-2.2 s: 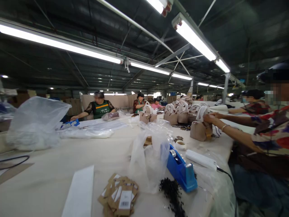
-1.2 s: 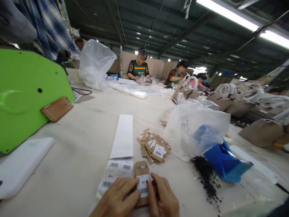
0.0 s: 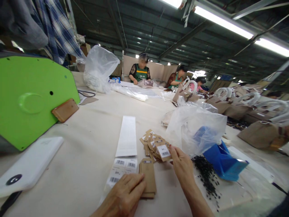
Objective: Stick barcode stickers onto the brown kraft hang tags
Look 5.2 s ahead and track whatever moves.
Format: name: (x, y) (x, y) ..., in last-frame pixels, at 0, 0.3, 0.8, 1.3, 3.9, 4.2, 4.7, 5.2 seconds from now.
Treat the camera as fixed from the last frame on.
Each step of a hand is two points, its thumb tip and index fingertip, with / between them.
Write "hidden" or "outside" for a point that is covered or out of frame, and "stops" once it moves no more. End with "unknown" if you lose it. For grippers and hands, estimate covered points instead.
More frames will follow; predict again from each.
white strip of barcode labels: (126, 156) (126, 156) (125, 164) (125, 168) (127, 162) stops
white barcode sticker: hidden (123, 203) (127, 213) hidden hidden (155, 178) (149, 177) (148, 176)
left hand: (135, 193)/(147, 186) (113, 170)/(111, 157) outside/(130, 202) outside unknown
right hand: (169, 149)/(166, 151) (159, 182)/(156, 173) outside/(129, 202) outside/(125, 212) unknown

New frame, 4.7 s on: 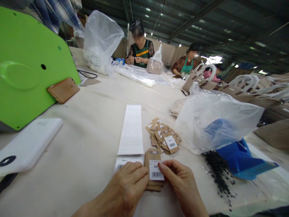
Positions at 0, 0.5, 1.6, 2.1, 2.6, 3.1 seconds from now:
right hand: (159, 163)/(159, 170) (158, 163)/(158, 168) (157, 162)/(158, 170) (160, 164)/(159, 168) (161, 167)/(159, 159) (171, 180)/(158, 163)

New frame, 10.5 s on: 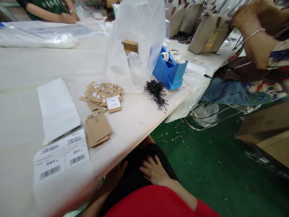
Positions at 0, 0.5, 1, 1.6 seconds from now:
left hand: (122, 166)/(125, 161) (120, 164)/(125, 159) (136, 180)/(142, 179) (135, 184)/(141, 176)

